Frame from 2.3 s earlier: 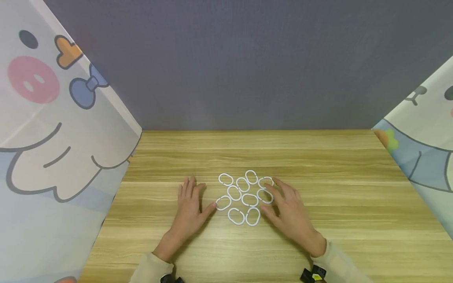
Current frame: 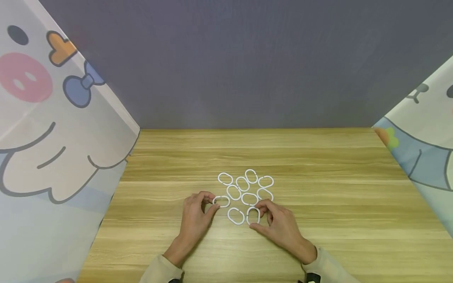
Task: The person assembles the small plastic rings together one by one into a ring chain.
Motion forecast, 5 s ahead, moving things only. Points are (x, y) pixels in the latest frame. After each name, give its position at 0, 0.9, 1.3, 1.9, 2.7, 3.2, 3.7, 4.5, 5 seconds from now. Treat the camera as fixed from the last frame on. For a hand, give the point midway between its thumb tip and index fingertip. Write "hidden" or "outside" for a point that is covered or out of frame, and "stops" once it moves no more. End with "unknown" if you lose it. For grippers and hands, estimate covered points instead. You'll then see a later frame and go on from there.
white plastic ring: (253, 216) (255, 211) (253, 207) (244, 202) (237, 206) (238, 204) (239, 200) (236, 201) (232, 205)
left hand: (215, 206) (215, 202) (215, 202) (217, 204) (223, 212) (221, 209) (217, 206) (215, 210) (219, 210)
right hand: (253, 222) (258, 212) (257, 207) (247, 201) (238, 207) (239, 203) (244, 203) (243, 207) (240, 211)

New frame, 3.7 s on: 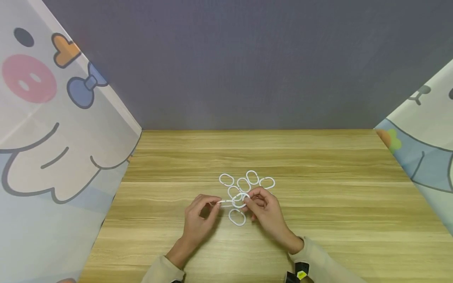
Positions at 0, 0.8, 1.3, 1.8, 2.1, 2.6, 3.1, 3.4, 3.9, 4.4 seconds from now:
white plastic ring: (226, 203) (223, 206) (223, 207) (217, 213) (218, 212) (212, 209) stops
white plastic ring: (241, 200) (237, 202) (233, 206) (232, 209) (233, 209) (227, 206) stops
left hand: (219, 206) (216, 211) (220, 210) (222, 215) (222, 215) (218, 210) stops
right hand: (245, 204) (244, 207) (241, 212) (238, 214) (239, 214) (239, 215) (237, 225) stops

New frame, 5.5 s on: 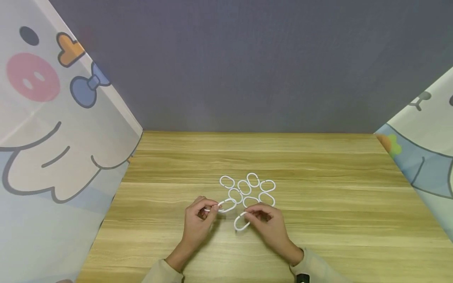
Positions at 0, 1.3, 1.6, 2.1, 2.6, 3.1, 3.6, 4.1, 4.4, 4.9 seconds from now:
white plastic ring: (212, 211) (215, 213) (216, 214) (218, 216) (218, 216) (217, 216) (217, 215) (217, 217) stops
white plastic ring: (226, 206) (229, 211) (231, 211) (233, 215) (233, 215) (233, 216) (231, 214) (229, 217) stops
white plastic ring: (242, 221) (240, 212) (239, 211) (241, 215) (241, 216) (247, 212) (246, 209) (241, 214) stops
left hand: (217, 210) (221, 215) (222, 215) (224, 219) (225, 220) (224, 219) (222, 217) (217, 218) (217, 217) (231, 221)
right hand: (245, 218) (238, 205) (235, 205) (235, 207) (235, 210) (245, 206) (250, 208) (246, 215) (247, 218) (246, 220)

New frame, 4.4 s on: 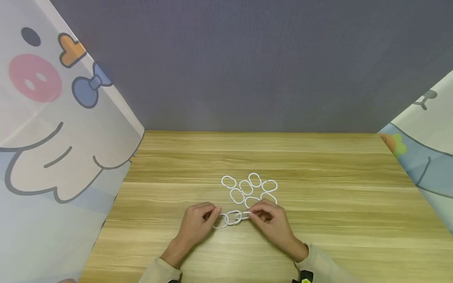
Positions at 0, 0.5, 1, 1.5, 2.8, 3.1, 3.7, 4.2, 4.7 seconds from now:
left hand: (218, 217) (232, 221) (234, 226) stops
right hand: (249, 219) (247, 220) (247, 220) (255, 208) stops

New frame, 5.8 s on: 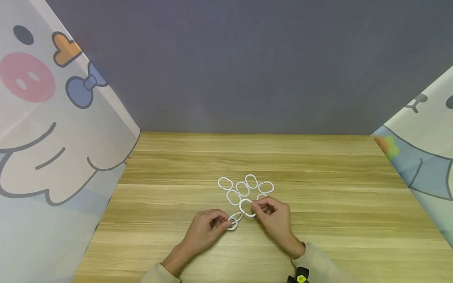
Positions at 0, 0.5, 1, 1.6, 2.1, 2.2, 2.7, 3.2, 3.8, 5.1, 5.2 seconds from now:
white plastic ring: (236, 218) (235, 218) (235, 219) (236, 219) (236, 219) (236, 219) (236, 219) (235, 217) (234, 220) (237, 227) (237, 228)
white plastic ring: (248, 208) (243, 209) (241, 210) (241, 210) (240, 211) (240, 211) (241, 212) (244, 215) (248, 224) (246, 228) (246, 228)
left hand: (230, 228) (230, 229) (231, 230) (231, 232) (232, 232) (232, 233) (231, 231) (229, 226) (228, 224) (238, 235) (237, 235)
right hand: (253, 209) (247, 210) (244, 211) (243, 211) (243, 211) (243, 211) (244, 211) (246, 213) (249, 222) (246, 229) (246, 229)

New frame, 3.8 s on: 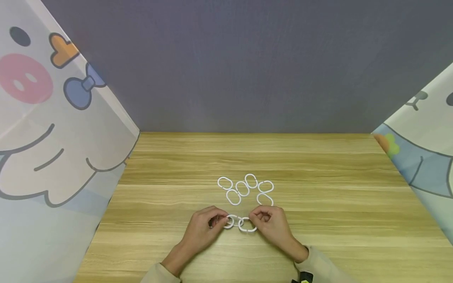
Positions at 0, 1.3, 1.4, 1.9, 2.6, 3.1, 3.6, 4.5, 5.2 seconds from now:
white plastic ring: (265, 200) (265, 200) (265, 200) (265, 200) (265, 200) (265, 201) (260, 205) (259, 205) (258, 211)
left hand: (228, 224) (238, 235) (237, 235) (235, 231) (233, 228) stops
right hand: (249, 221) (246, 229) (246, 229) (251, 221) (268, 207) (269, 204) (268, 208) (259, 210) (256, 215)

